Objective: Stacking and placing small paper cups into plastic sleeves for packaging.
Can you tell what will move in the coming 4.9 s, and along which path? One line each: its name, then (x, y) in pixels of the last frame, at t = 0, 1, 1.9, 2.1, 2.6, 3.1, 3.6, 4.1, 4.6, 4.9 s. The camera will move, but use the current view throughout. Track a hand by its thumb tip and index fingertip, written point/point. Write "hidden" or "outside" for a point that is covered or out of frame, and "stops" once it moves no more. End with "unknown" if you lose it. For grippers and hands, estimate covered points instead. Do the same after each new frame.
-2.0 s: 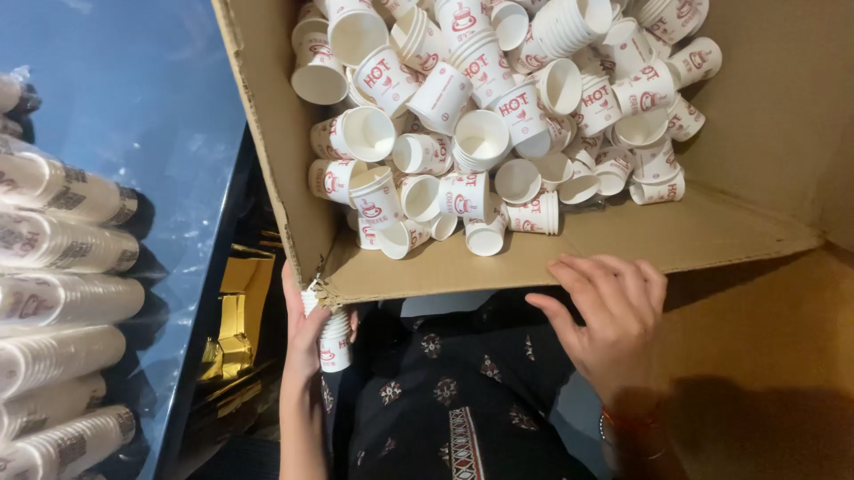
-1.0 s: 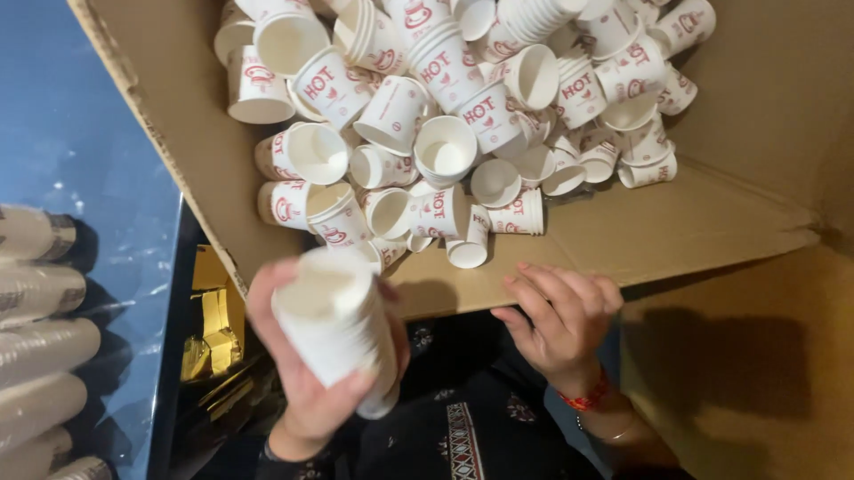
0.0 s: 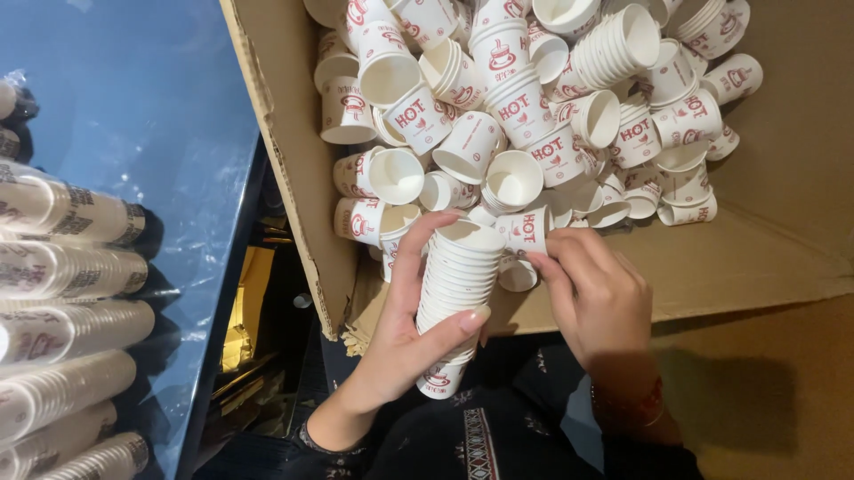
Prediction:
tall stack of paper cups: (454, 307) (393, 236) (402, 234) (402, 241) (415, 263) (413, 264) (413, 247) (428, 259) (418, 262) (417, 271)
white paper cup with red print: (523, 231) (553, 204) (572, 210) (652, 226) (492, 129) (462, 160) hidden hidden hidden hidden
white paper cup with red print: hidden (534, 175) (534, 175) (534, 175) (534, 175) (534, 175) (534, 175) (534, 175) (528, 182) (562, 143)
left hand: (479, 320)/(448, 215) (391, 203)/(352, 102) (414, 204)/(377, 134) (416, 219)/(373, 146) (449, 254)/(423, 152) (448, 260)/(429, 157) (434, 223)/(413, 138) (448, 247)/(447, 150) (446, 248)/(451, 157) (444, 260)/(450, 166)
right hand: (535, 256)/(546, 248) (573, 248)/(578, 245) (594, 240)/(597, 238) (674, 261)/(674, 245) (544, 173)/(543, 164) (484, 220)/(458, 202) (614, 217)/(625, 187) (546, 195)/(557, 188) (528, 205)/(554, 164) (578, 176)/(571, 157)

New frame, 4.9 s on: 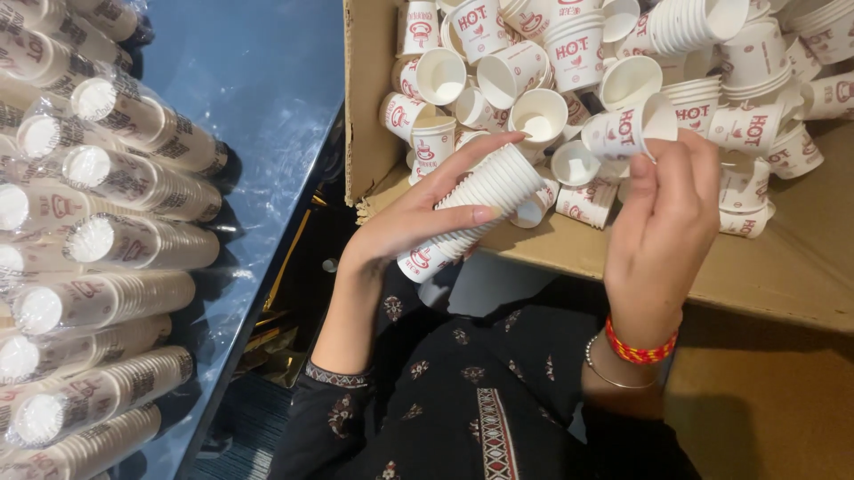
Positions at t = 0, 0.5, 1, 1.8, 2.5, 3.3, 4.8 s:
tall stack of paper cups: (470, 213) (471, 214) (472, 198) (466, 127) (245, 123) (231, 177) (231, 177)
white paper cup with red print: (630, 129) (559, 154) hidden hidden hidden hidden hidden
cardboard box of loose cups: (607, 140) (607, 140) (607, 140) (607, 140) (607, 140) (607, 140) (651, 131)
left hand: (490, 219)/(512, 135) (487, 221)/(521, 138) (438, 128)/(504, 102) (489, 133)/(505, 121) (277, 117)/(223, 115) (508, 220)/(505, 198) (518, 229)/(508, 202)
right hand: (642, 161)/(637, 144) (593, 156)/(577, 157) (504, 198)/(545, 191) (533, 172)/(536, 195) (514, 204)/(506, 189) (523, 213)/(526, 198) (769, 108)/(766, 98)

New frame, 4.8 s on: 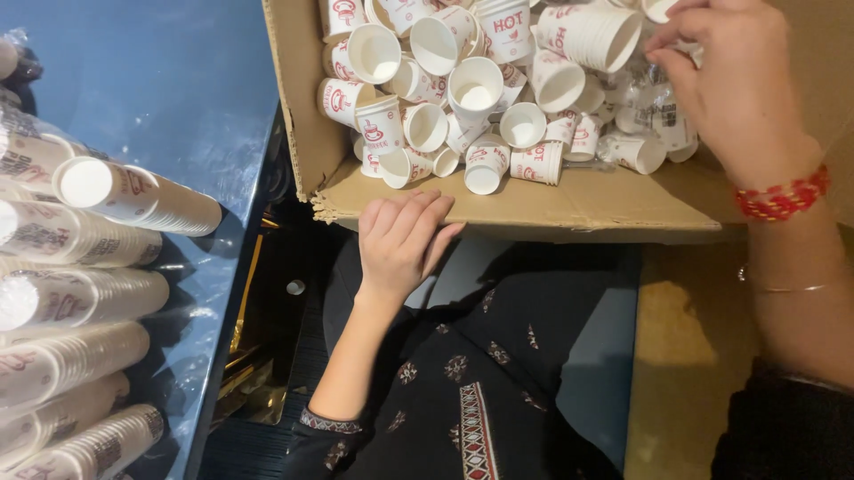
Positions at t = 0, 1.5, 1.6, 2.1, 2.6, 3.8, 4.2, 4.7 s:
clear plastic sleeve: (657, 100) hidden (330, 144) (162, 272) (321, 408) (304, 310) (330, 330) (309, 349)
cardboard box of loose cups: (560, 107) (205, 280) stops
left hand: (459, 222)/(443, 198) (264, 364)/(236, 354) (281, 362)/(241, 339) (204, 378)/(189, 372) (249, 414)/(230, 407) (136, 359)/(143, 343) (201, 354)/(211, 332) (202, 340)/(207, 325)

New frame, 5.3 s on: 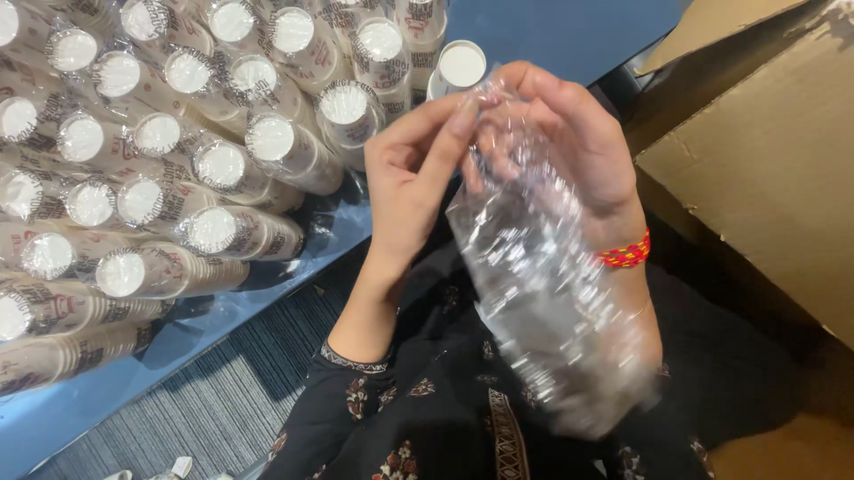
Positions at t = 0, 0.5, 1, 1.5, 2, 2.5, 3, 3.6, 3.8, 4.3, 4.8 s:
tall stack of paper cups: (456, 75) (456, 75) (456, 75) (456, 75) (456, 75) (456, 75) (456, 75) (449, 96) (427, 112) (543, 325) (640, 292)
clear plastic sleeve: (547, 267) (645, 275) (550, 264) (520, 73) (508, 48) (425, 60) (454, 68) (456, 84) (409, 104) (495, 341) (623, 288)
left hand: (465, 114)/(487, 99) (492, 223)/(492, 184) (477, 180)/(492, 190) (433, 62)/(432, 54) (401, 60)/(411, 47) (417, 101)/(418, 86) (411, 78)/(416, 63) (422, 123)/(421, 117) (434, 133)/(432, 121) (562, 222)/(557, 205) (557, 330)/(570, 246)
right hand: (532, 80)/(495, 99) (537, 127)/(527, 164) (500, 133)/(497, 143) (477, 35)/(471, 28) (467, 58)/(449, 45) (465, 27)/(460, 42) (464, 63)/(457, 62) (471, 114)/(474, 105) (480, 107)/(482, 106) (606, 230)/(588, 233) (612, 314)/(620, 309)

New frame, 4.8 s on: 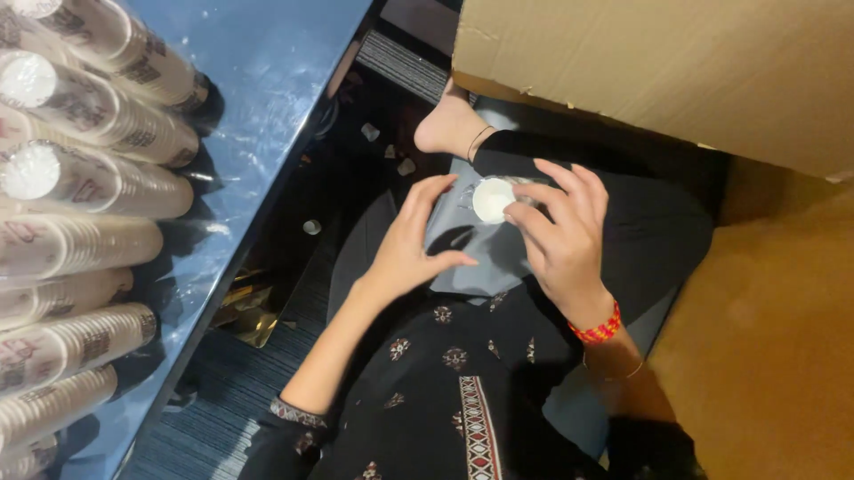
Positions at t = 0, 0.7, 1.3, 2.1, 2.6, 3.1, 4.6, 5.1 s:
tall stack of paper cups: (496, 200) (476, 242) (458, 268) (354, 196) (194, 120) (243, 213) stops
clear plastic sleeve: (496, 200) (486, 230) (458, 268) (359, 198) (195, 119) (243, 213) stops
cardboard box of loose cups: (660, 73) (660, 73) (660, 73) (660, 73) (660, 73) (726, 44) outside outside
left hand: (476, 264)/(453, 179) (499, 267)/(473, 215) (475, 270)/(472, 252) (384, 233)/(326, 148) (288, 145)/(211, 133) (431, 239)/(405, 207) (553, 53)/(589, 51) (470, 117)/(506, 111)
right hand: (510, 226)/(512, 219) (515, 270)/(523, 261) (457, 275)/(464, 266) (389, 164)/(371, 156) (496, 150)/(500, 135) (822, 88)/outside (707, 169)/(716, 156) (738, 209)/(842, 173)

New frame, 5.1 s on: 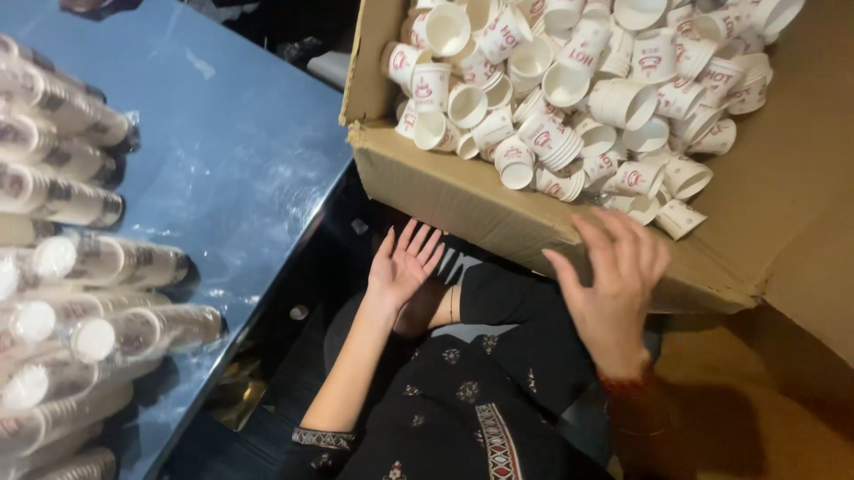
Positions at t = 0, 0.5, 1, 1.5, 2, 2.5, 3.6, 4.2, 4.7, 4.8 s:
clear plastic sleeve: hidden hidden (659, 180) (659, 180) (659, 180) (659, 180) (659, 180) (696, 141) (750, 27) (732, 26)
left hand: (392, 228)/(420, 217) (442, 303)/(454, 304) (467, 160)/(473, 161) (487, 135)/(487, 113) (286, 273)/(282, 254) (435, 162)/(438, 160) (542, 109)/(548, 81) (568, 134)/(567, 109) outside outside
right hand: (550, 251)/(586, 215) (592, 264)/(625, 227) (620, 259)/(650, 233) (708, 257)/(709, 253) (643, 307)/(641, 310) (641, 302)/(637, 302) (672, 220)/(677, 214) (781, 110)/(778, 103) outside outside

